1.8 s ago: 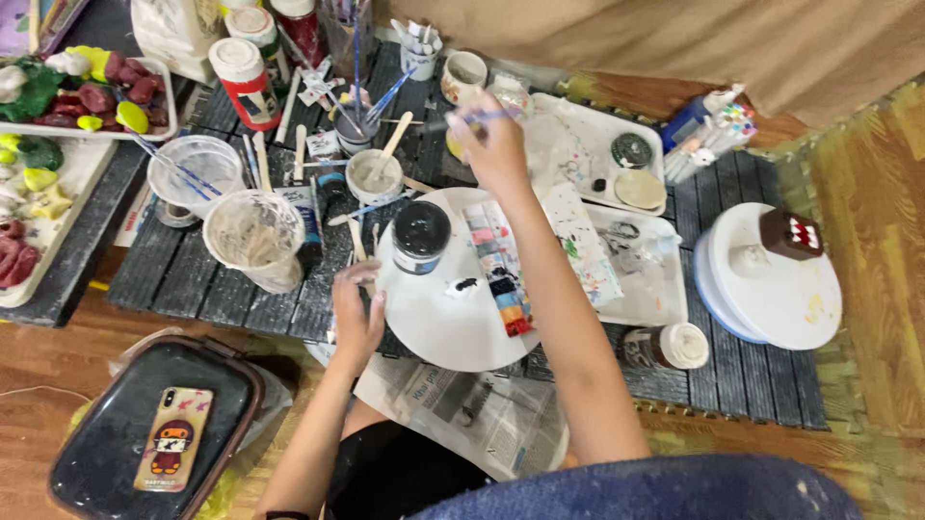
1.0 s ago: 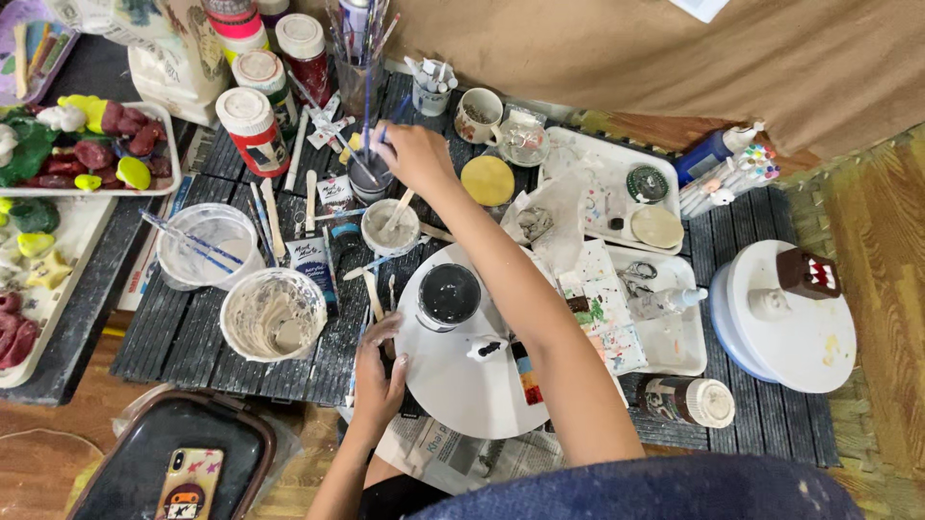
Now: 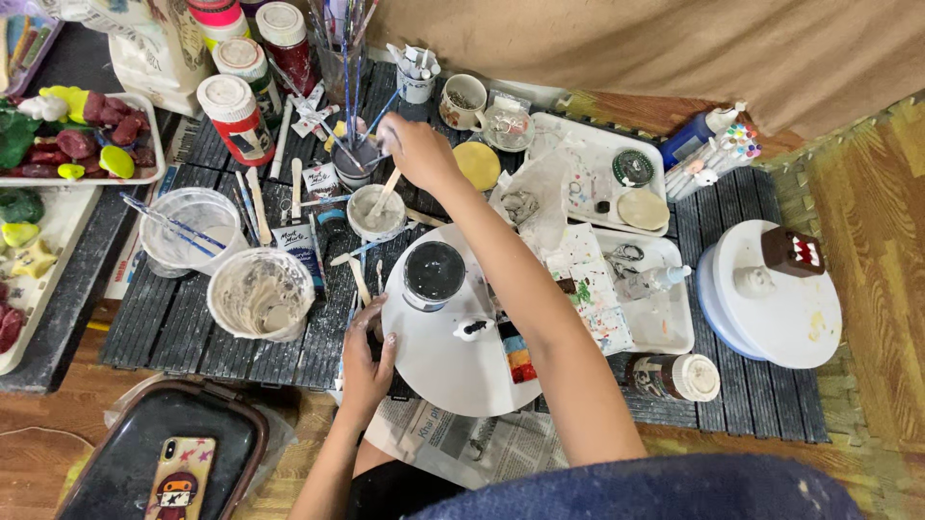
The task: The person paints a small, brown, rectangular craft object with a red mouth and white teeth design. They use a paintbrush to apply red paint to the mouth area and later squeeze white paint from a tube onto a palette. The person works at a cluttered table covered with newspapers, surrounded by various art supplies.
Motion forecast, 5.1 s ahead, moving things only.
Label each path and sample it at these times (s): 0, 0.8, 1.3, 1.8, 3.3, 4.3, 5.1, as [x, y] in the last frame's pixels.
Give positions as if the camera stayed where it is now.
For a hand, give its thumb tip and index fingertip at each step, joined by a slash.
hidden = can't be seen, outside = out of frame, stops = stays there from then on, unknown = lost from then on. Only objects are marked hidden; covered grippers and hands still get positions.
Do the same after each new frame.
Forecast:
brown toothy monster figure: [792, 251] [792, 251] [792, 251] [792, 251] [792, 251] [765, 253] [861, 321]
small white and black figurine: [473, 328] [473, 328] [473, 328] [466, 326] [792, 316] [745, 249] [745, 249]
left hand: [391, 336]/[380, 307] [388, 339]/[378, 319] [475, 354]/[459, 314] [474, 342]/[451, 312] [744, 331]/[743, 295] [748, 299]/[763, 248] [743, 360]/[777, 274]
right hand: [388, 137]/[384, 139] [453, 167]/[456, 149] [686, 320]/[712, 301] [677, 345]/[695, 326] [760, 373]/[769, 362] [721, 271]/[786, 237] [899, 360]/[816, 284]

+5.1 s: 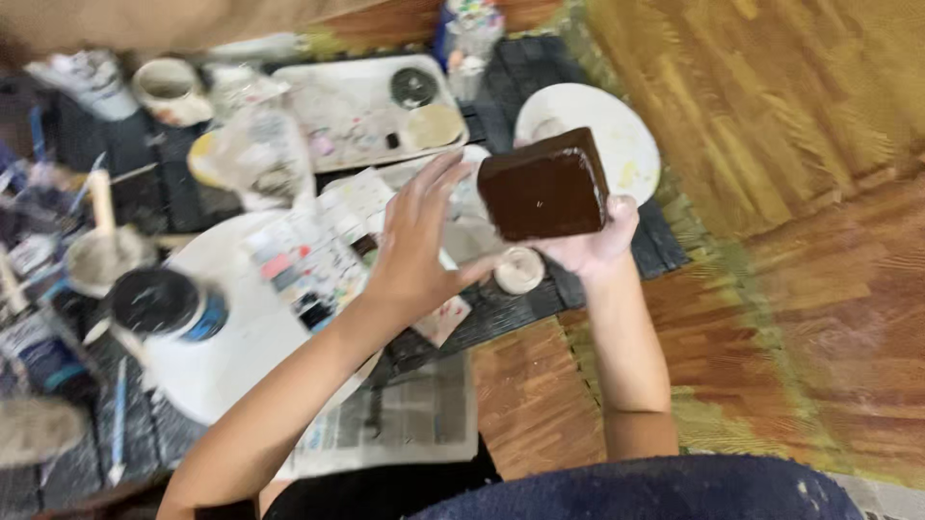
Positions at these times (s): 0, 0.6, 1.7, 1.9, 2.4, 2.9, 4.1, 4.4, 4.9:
brown toothy monster figure: [543, 185] [307, 374] [239, 383] [254, 386] [216, 418] [238, 407] stops
left hand: [492, 266]/[466, 166] [361, 430]/[273, 385] [216, 425]/[182, 374] [213, 428]/[187, 373] [161, 445]/[155, 403] [191, 393]/[206, 367] [107, 478]/[112, 445] [215, 438]/[160, 413] [374, 466]/[354, 388]
right hand: [615, 198]/[536, 149] [385, 368]/[323, 310] [309, 390]/[327, 322] [332, 379]/[327, 335] [316, 429]/[305, 407] [329, 428]/[322, 420] [369, 392]/[358, 397] [365, 390]/[356, 377] [342, 416]/[282, 385]

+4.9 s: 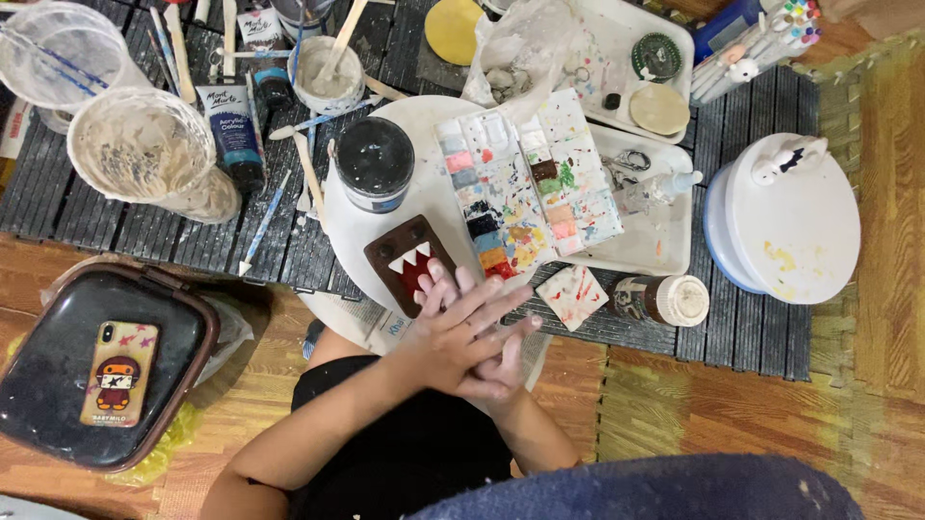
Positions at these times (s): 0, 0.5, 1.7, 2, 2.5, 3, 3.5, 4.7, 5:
left hand: [514, 395]/[534, 319] [357, 282]/[364, 242] [307, 229]/[302, 186] [312, 232]/[303, 190] [314, 229]/[302, 187] [318, 225]/[303, 183] [320, 223]/[303, 177] stops
right hand: [515, 338]/[468, 274] [541, 269]/[558, 236] [280, 7]/outside outside outside outside outside outside outside

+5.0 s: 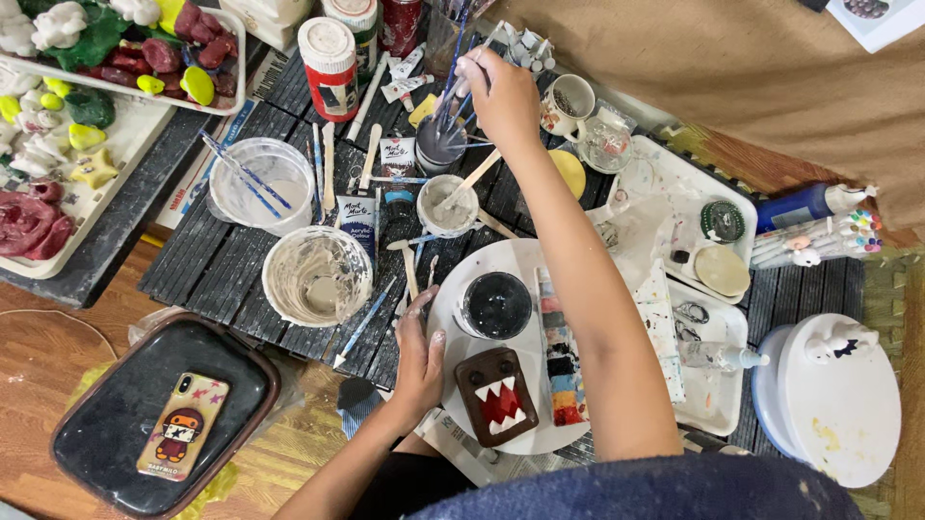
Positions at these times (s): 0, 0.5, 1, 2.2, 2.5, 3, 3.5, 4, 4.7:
clear-handled paintbrush: [457, 95] [463, 95] [468, 97] [657, 508] [637, 507] [629, 516] [685, 504] [648, 444] [656, 435]
left hand: [439, 333]/[429, 293] [442, 331]/[423, 295] [442, 331]/[423, 296] [606, 505]/[616, 454] [604, 491]/[615, 437] [601, 488]/[612, 435] [529, 501]/[544, 491] [502, 428]/[468, 363] [500, 424]/[467, 362]
right hand: [462, 59]/[461, 67] [473, 71]/[474, 68] [470, 84]/[477, 76] [662, 510]/[660, 506] [636, 509]/[640, 503] outside [673, 484]/[681, 484] [645, 436]/[644, 434] [641, 421]/[641, 421]

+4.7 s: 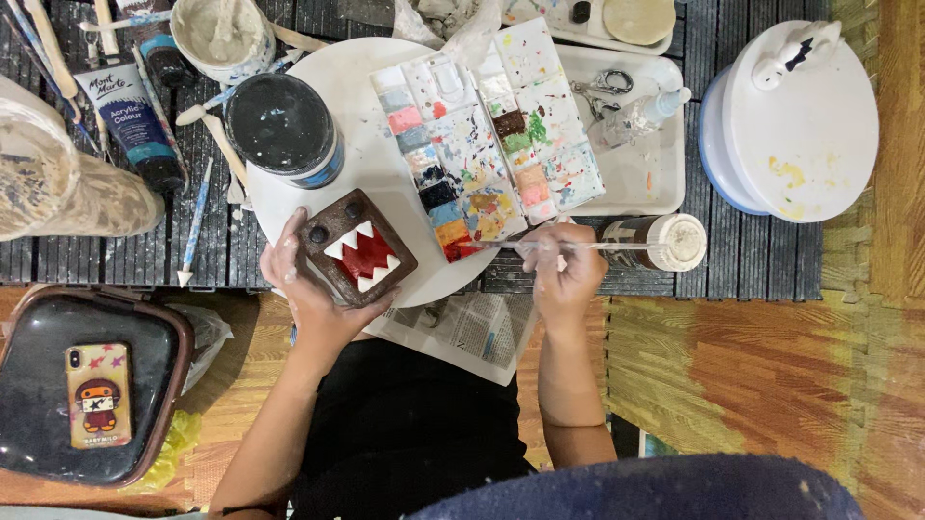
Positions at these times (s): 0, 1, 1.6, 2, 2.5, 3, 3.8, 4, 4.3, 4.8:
clear-handled paintbrush: [561, 246] [551, 248] [550, 255] [556, 258] [590, 264] [549, 256] [468, 261] [478, 265] [473, 274] [467, 276]
left hand: [392, 290]/[291, 236] [395, 291]/[295, 234] [396, 291]/[295, 233] [394, 288]/[295, 234] [393, 291]/[296, 235] [395, 288]/[293, 238] [395, 282]/[306, 259] [397, 280]/[306, 263] [395, 285]/[314, 262] [395, 287]/[322, 265]
right hand: [542, 235]/[543, 236] [535, 236]/[539, 236] [532, 242]/[535, 240] [532, 244]/[535, 241] [581, 253]/[576, 249] [570, 250]/[558, 245] [447, 255]/[451, 251] [449, 254]/[452, 250] [440, 262]/[445, 258] [442, 262]/[441, 258]

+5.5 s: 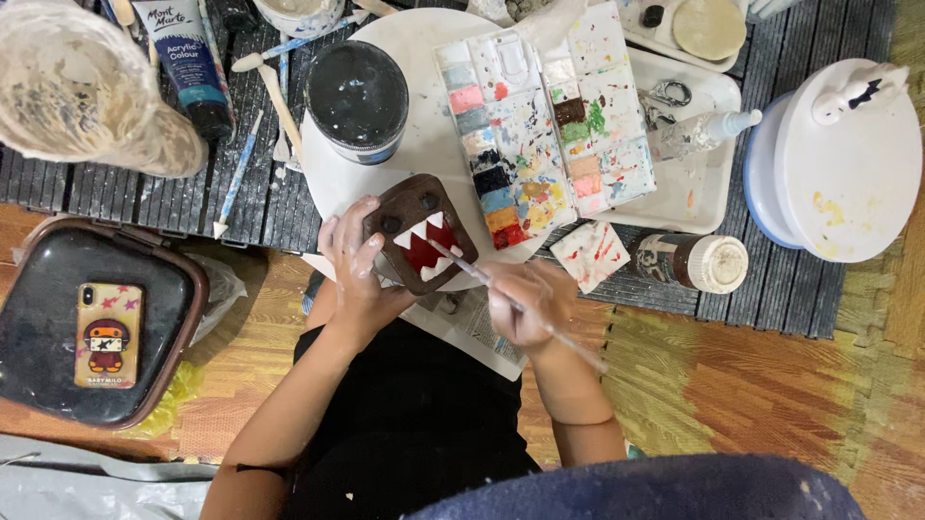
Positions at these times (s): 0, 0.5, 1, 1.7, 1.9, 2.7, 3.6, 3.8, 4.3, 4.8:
brown toothy monster figure: [422, 234] [423, 235] [428, 236] [440, 230] [442, 231] [428, 230] [450, 243] [456, 244] [455, 245] [441, 237]
clear-handled paintbrush: [516, 303] [504, 318] [504, 314] [536, 304] [523, 290] [585, 319] [553, 306] [544, 301] [547, 310] [581, 307]
left hand: [439, 273]/[379, 233] [438, 272]/[383, 234] [441, 273]/[394, 240] [445, 282]/[422, 227] [443, 282]/[427, 226] [424, 280]/[402, 225] [418, 281]/[439, 260] [419, 275]/[450, 264] [414, 277]/[448, 262] [423, 283]/[421, 233]
right hand: [494, 279]/[497, 275] [480, 289]/[483, 286] [484, 289]/[486, 285] [499, 276]/[498, 268] [498, 270]/[499, 262] [565, 308]/[566, 297] [496, 292]/[509, 281] [485, 287]/[504, 276] [490, 287]/[506, 278] [535, 289]/[541, 283]

